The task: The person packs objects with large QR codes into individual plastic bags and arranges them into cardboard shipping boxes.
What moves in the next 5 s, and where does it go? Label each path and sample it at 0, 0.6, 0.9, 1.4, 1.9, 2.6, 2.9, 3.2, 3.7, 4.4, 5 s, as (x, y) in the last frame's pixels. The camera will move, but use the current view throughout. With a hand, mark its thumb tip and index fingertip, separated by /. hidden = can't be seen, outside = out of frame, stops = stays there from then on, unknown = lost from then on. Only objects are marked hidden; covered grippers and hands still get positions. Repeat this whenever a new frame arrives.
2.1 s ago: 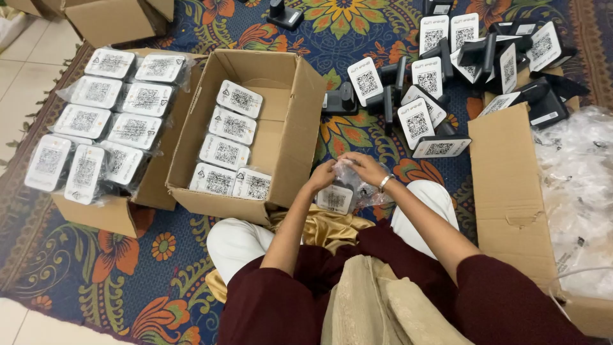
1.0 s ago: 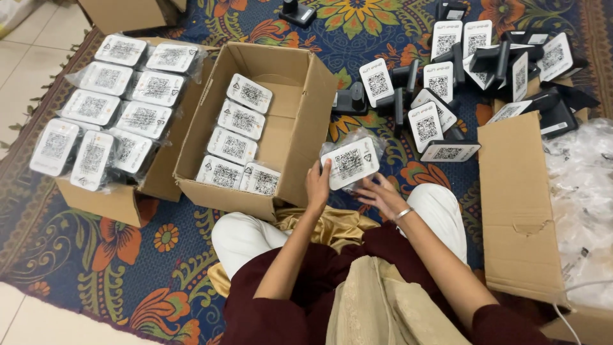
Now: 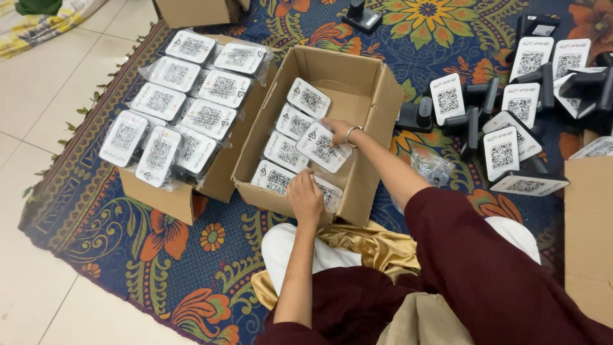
bagged QR code stand: (324, 147) (327, 167) (325, 163) (322, 158) (322, 163) (325, 166) (322, 164) (323, 161) (337, 167) stops
clear plastic bag: (431, 170) (431, 170) (431, 170) (431, 170) (431, 170) (431, 170) (431, 170) (431, 170) (418, 180) (401, 203) (400, 190)
left hand: (311, 176)/(310, 171) (314, 176)/(316, 177) (311, 176)/(312, 179) (311, 175)/(310, 178) (309, 176)/(309, 181) (309, 177)/(311, 181) (310, 174)/(312, 179) (309, 173)/(309, 178) (306, 178)/(304, 181) (363, 199)/(354, 189) (388, 207)/(388, 199)
right hand: (332, 146)/(320, 120) (333, 165)/(322, 147) (332, 157)/(324, 146) (328, 144)/(325, 140) (333, 164)/(326, 149) (325, 153)/(328, 152) (328, 155)/(327, 144) (328, 162)/(328, 156) (393, 186)/(405, 148) (404, 215)/(407, 213) (412, 222)/(415, 211)

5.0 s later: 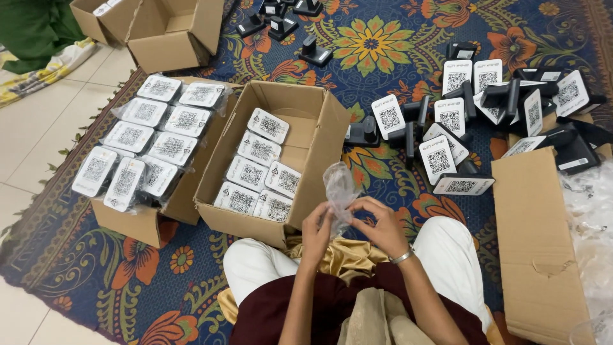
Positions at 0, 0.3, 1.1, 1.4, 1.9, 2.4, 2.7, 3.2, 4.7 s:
clear plastic bag: (340, 195) (343, 196) (333, 215) (338, 227) (349, 205) (374, 203) (378, 187) (362, 186) (384, 208)
left hand: (331, 210)/(332, 204) (323, 212)/(325, 204) (311, 217)/(313, 211) (315, 219)/(314, 215) (319, 184)/(318, 181) (346, 166)/(350, 164) (320, 151)/(311, 155) (312, 171)/(313, 157) (358, 191)/(367, 184)
right hand: (349, 220)/(351, 211) (348, 213)/(371, 172) (332, 227)/(339, 196) (356, 220)/(364, 202) (391, 197)/(377, 194) (408, 197)/(397, 175) (418, 196)/(414, 172) (406, 200)/(398, 178) (434, 193)/(434, 188)

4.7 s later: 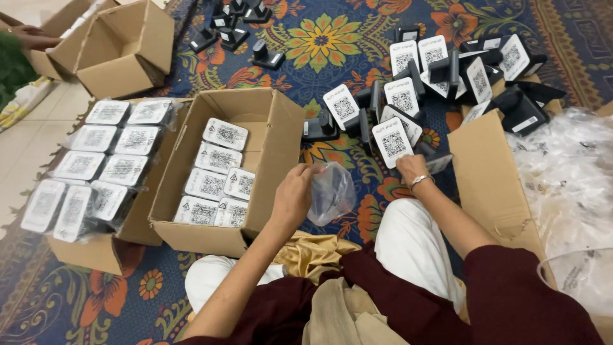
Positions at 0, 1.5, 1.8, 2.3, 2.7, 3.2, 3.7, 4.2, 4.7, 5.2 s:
clear plastic bag: (330, 193) (299, 209) (280, 187) (330, 193) (327, 207) (325, 200) (332, 191) (327, 211) (328, 217) (334, 206)
white and black QR code stand: (431, 161) (329, 177) (316, 184) (319, 193) (320, 220) (321, 210) (321, 209) (322, 216) (328, 218) (334, 207)
left hand: (307, 180)/(316, 171) (288, 167)/(301, 147) (322, 190)/(332, 161) (344, 205)/(359, 178) (320, 197)/(329, 191) (323, 165)/(320, 164) (289, 170)/(297, 154) (334, 192)/(331, 185) (338, 225)/(334, 200) (322, 192)/(319, 195)
right hand: (403, 175)/(403, 169) (358, 161)/(351, 168) (340, 173)/(337, 178) (334, 193)/(338, 189) (329, 207)/(329, 207) (349, 208)/(339, 199) (349, 204)/(375, 166) (335, 193)/(336, 190) (335, 199)/(334, 201) (356, 184)/(358, 188)

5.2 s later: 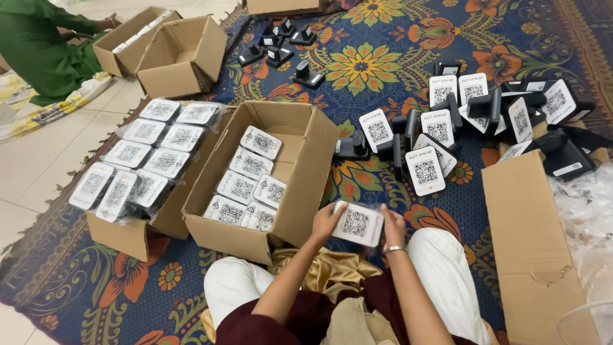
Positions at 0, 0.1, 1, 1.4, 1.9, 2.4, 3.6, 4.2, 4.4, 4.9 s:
clear plastic bag: (358, 223) (354, 208) (308, 143) (290, 143) (305, 174) stops
white and black QR code stand: (358, 224) (354, 210) (311, 144) (292, 143) (305, 174) stops
left hand: (349, 207)/(345, 210) (332, 204)/(338, 204) (284, 191)/(280, 196) (280, 187)/(279, 196) (284, 188)/(281, 200) (286, 188)/(284, 202) (362, 185)/(365, 178) (564, 217)/(575, 206) (558, 219)/(571, 209) (520, 210)/(535, 202)
right hand: (383, 205)/(383, 209) (383, 202)/(378, 208) (329, 122)/(313, 123) (289, 117)/(292, 129) (301, 154)/(297, 155) (305, 164)/(306, 162) (424, 206)/(419, 184) (572, 248)/(585, 213) (558, 264)/(551, 234) (576, 246)/(574, 232)

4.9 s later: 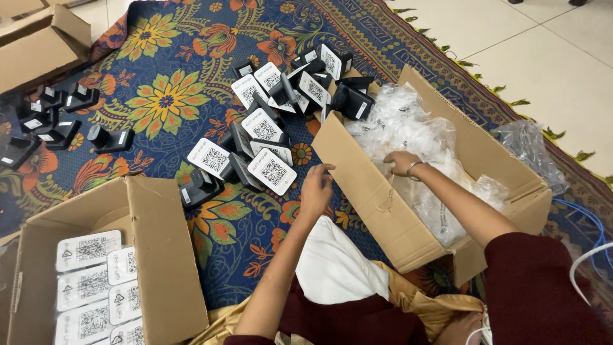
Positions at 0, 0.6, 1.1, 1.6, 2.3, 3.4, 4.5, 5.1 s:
clear plastic bag: (395, 165) (251, 179) (215, 272) (198, 256) (219, 243) (234, 246) (226, 252) (211, 257)
left hand: (328, 180)/(333, 168) (226, 198)/(222, 189) (205, 272)/(203, 271) (138, 260)/(141, 256) (170, 236)/(160, 241) (203, 251)/(204, 242) (209, 234)/(205, 238) (184, 238)/(183, 242)
right hand: (391, 171)/(385, 161) (269, 174)/(260, 169) (226, 261)/(224, 248) (240, 234)/(241, 221) (254, 213)/(253, 215) (266, 199)/(262, 201) (247, 209)/(238, 214) (234, 238)/(222, 227)

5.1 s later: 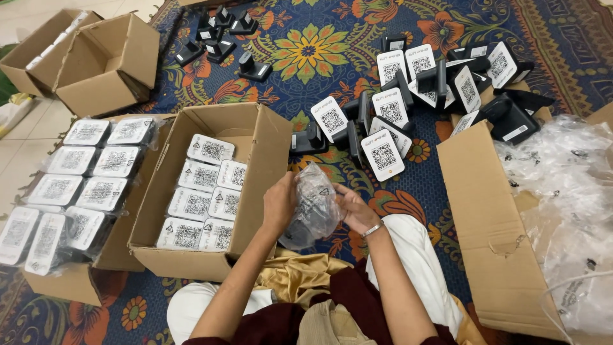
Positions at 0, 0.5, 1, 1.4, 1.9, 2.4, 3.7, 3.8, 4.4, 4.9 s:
clear plastic bag: (310, 206) (312, 212) (313, 197) (298, 172) (304, 190) (297, 210) (302, 182) (302, 184) (309, 181) (333, 172)
left hand: (297, 178)/(293, 182) (314, 181)/(302, 176) (296, 172)/(296, 169) (266, 168)/(273, 170) (276, 192)/(276, 183) (272, 176)/(275, 190) (333, 203)/(331, 188) (335, 206)/(335, 193) (318, 181)/(316, 180) (311, 162)/(309, 159)
right hand: (337, 198)/(326, 184) (340, 191)/(346, 181) (360, 180)/(363, 176) (350, 178)/(329, 187) (352, 178)/(341, 182) (341, 187)/(332, 195) (366, 181)/(335, 175) (361, 179)/(331, 179) (344, 184)/(325, 178) (369, 164)/(395, 152)

